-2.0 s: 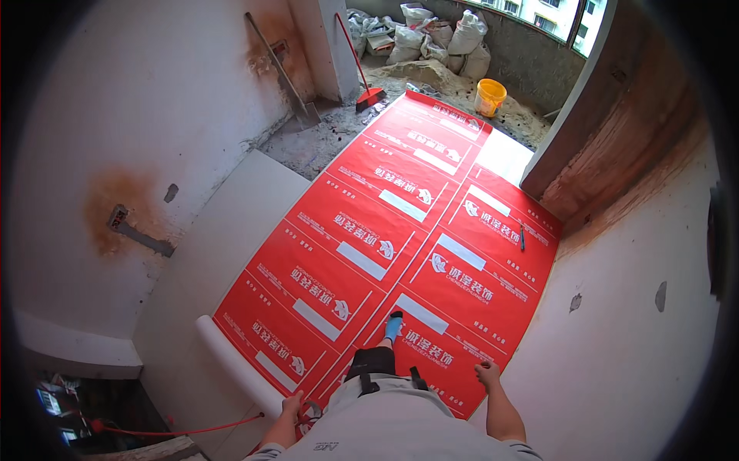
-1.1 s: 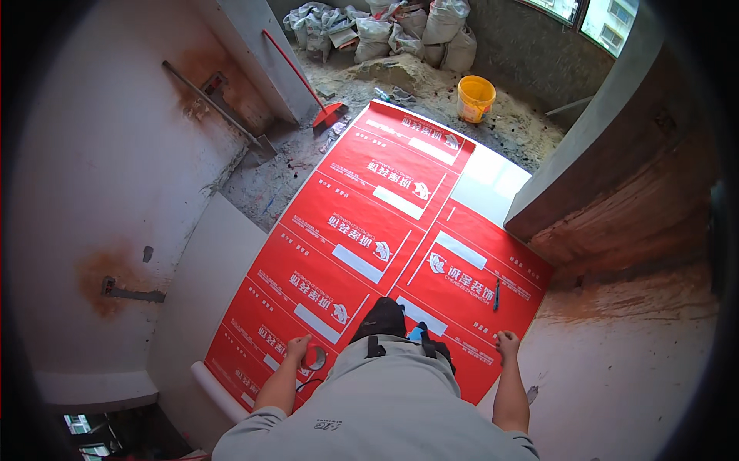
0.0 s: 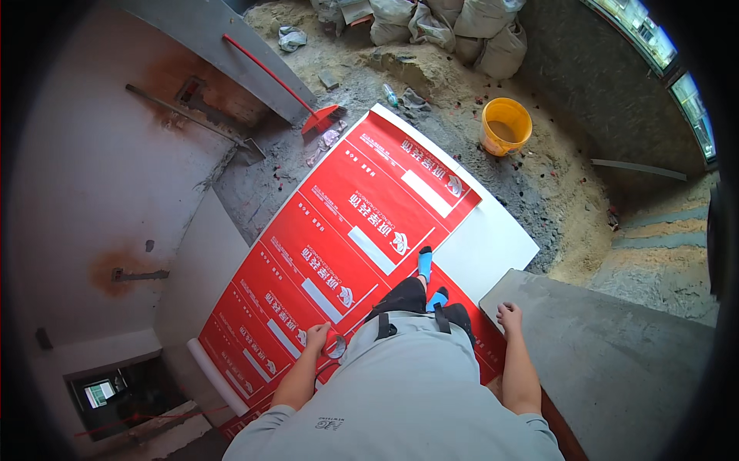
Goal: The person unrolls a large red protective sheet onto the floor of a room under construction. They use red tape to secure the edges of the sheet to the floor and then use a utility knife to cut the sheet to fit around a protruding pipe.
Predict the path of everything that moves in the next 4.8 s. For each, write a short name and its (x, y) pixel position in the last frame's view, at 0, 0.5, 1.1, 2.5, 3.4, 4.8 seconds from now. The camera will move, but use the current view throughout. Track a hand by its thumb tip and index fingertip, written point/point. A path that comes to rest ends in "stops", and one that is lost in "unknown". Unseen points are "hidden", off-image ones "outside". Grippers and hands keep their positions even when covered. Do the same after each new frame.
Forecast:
roll of red tape: (333, 345) (360, 256) (350, 237) (386, 169) (386, 169) (392, 163)
left hand: (328, 322)/(330, 327) (358, 227)/(359, 236) (340, 215)/(344, 223) (390, 146)/(383, 138) (392, 128)/(380, 115) (389, 162)/(388, 164)
right hand: (498, 306)/(500, 305) (514, 288)/(515, 289) (502, 202)/(503, 205) (409, 154)/(413, 143) (428, 165)/(425, 155) (400, 168)/(399, 165)

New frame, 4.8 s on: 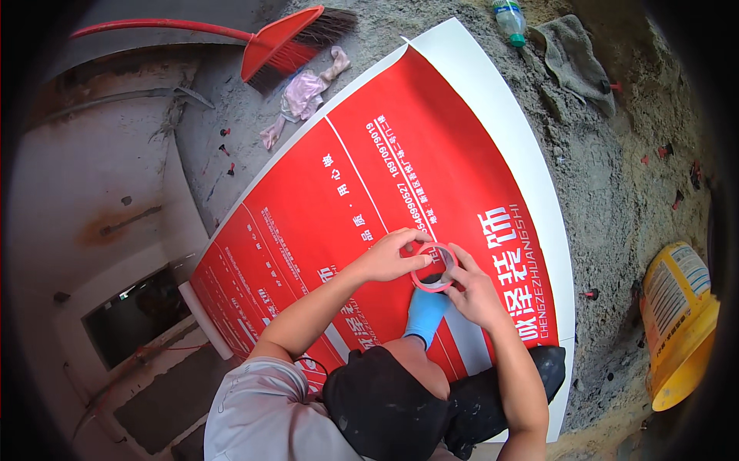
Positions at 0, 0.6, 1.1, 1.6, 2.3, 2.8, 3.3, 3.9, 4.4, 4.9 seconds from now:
roll of red tape: (433, 266) (478, 271) (498, 206) (493, 125) (498, 93) (495, 91) (480, 120) (495, 104) (494, 90) (494, 91)
left hand: (426, 257)/(430, 243) (465, 228)/(471, 225) (430, 101)/(430, 109) (449, 45)/(443, 44) (461, 29)/(457, 26) (450, 22)/(446, 22) (418, 28)/(417, 30) (453, 35)/(450, 36) (460, 33)/(457, 28) (461, 33)/(450, 29)
right hand: (448, 292)/(448, 283) (495, 296)/(494, 280) (496, 191)/(493, 208) (473, 125)/(490, 105) (483, 96)/(497, 84) (484, 96)/(497, 82) (466, 134)/(483, 101) (480, 108)/(495, 97) (479, 94)/(494, 88) (480, 94)/(494, 88)

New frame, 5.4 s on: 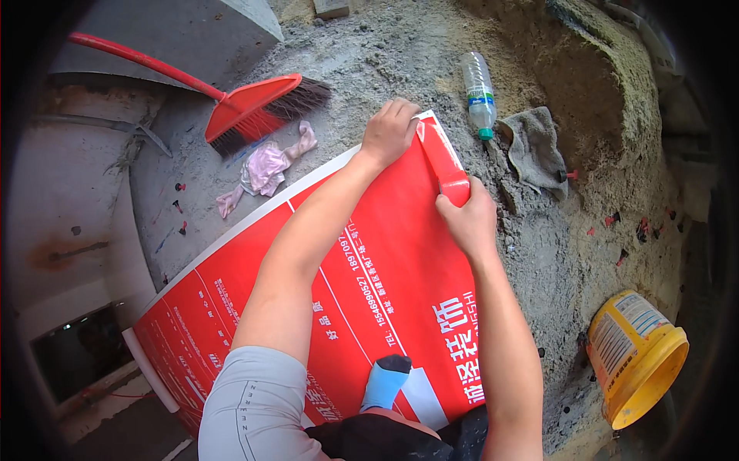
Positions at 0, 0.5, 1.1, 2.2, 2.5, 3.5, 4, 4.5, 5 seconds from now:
left hand: (418, 124)/(420, 113) (418, 134)/(413, 104) (423, 136)/(410, 133) (425, 130)/(421, 127) (421, 131)/(414, 130) (421, 128)/(417, 132) (422, 126)/(417, 129) (422, 128)/(417, 129) (423, 128)/(407, 124)
right hand: (442, 198)/(460, 186) (441, 197)/(458, 186) (441, 199)/(460, 185) (442, 199)/(459, 188) (441, 200)/(458, 187) (446, 185)/(467, 163) stops

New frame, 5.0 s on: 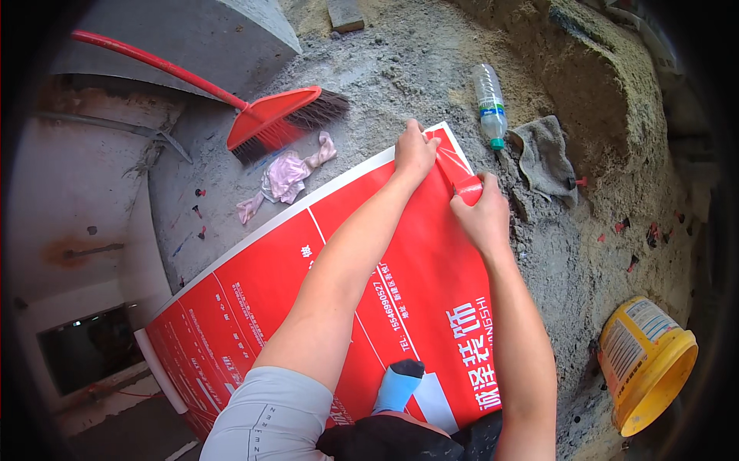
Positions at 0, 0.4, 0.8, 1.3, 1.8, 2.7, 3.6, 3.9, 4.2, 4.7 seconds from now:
roll of red tape: (468, 191) (463, 193) (460, 196) (476, 223) (538, 376) (517, 387) (516, 383) stops
left hand: (436, 138)/(421, 134) (435, 142)/(422, 135) (435, 141)/(421, 139) (436, 139)/(425, 139) (434, 136)/(424, 135) (431, 133)/(421, 131) (455, 174)/(449, 135) (438, 140)/(418, 108) (481, 248)/(476, 206) (472, 268)/(488, 233)
right hand: (458, 197)/(481, 176) (454, 200)/(478, 177) (452, 208)/(475, 181) (469, 234)/(480, 204) (528, 385)/(540, 361) (506, 387)/(517, 377) stops

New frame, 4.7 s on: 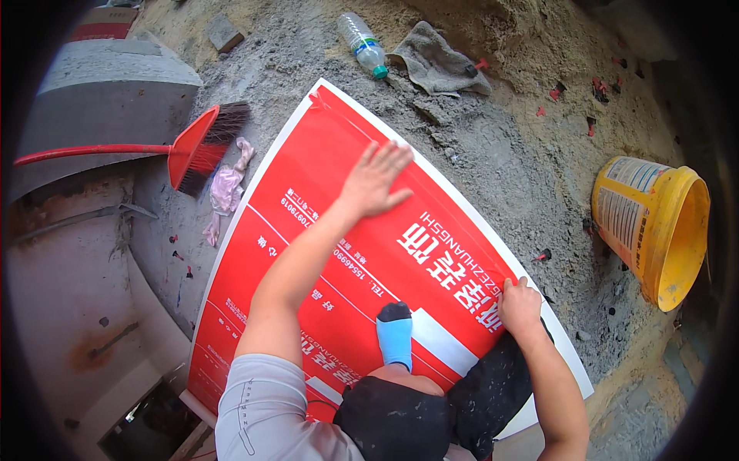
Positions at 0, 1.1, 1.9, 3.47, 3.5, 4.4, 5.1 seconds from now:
roll of red tape: (512, 288) (529, 321) (560, 364) (564, 360) stops
left hand: (408, 192)/(408, 154) (476, 310)/(495, 268) (465, 302)/(487, 258) (537, 373)/(561, 348) (537, 374)/(561, 350) (342, 136)/(325, 107) (430, 191)/(415, 161)
right hand: (505, 298)/(511, 290) (526, 335)/(525, 313) (553, 369)/(561, 359) (566, 358)/(566, 361) stops

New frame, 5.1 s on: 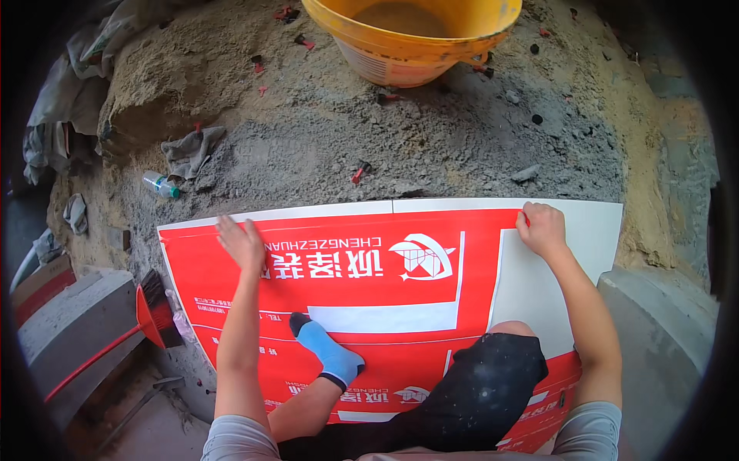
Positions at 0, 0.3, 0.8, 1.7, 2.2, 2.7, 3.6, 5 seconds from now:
roll of red tape: (524, 219) (511, 216) (531, 241) (564, 288) (588, 395) hidden hidden (491, 336)
left hand: (252, 222)/(227, 215) (507, 242)/(494, 203) (496, 203)/(498, 227) (520, 249)/(509, 215) (485, 391)/(465, 373) outside unknown
right hand: (524, 215)/(532, 219) (515, 211)/(521, 215) (513, 209)/(519, 213) (578, 287)/(570, 288) (600, 401)/(593, 393) unknown

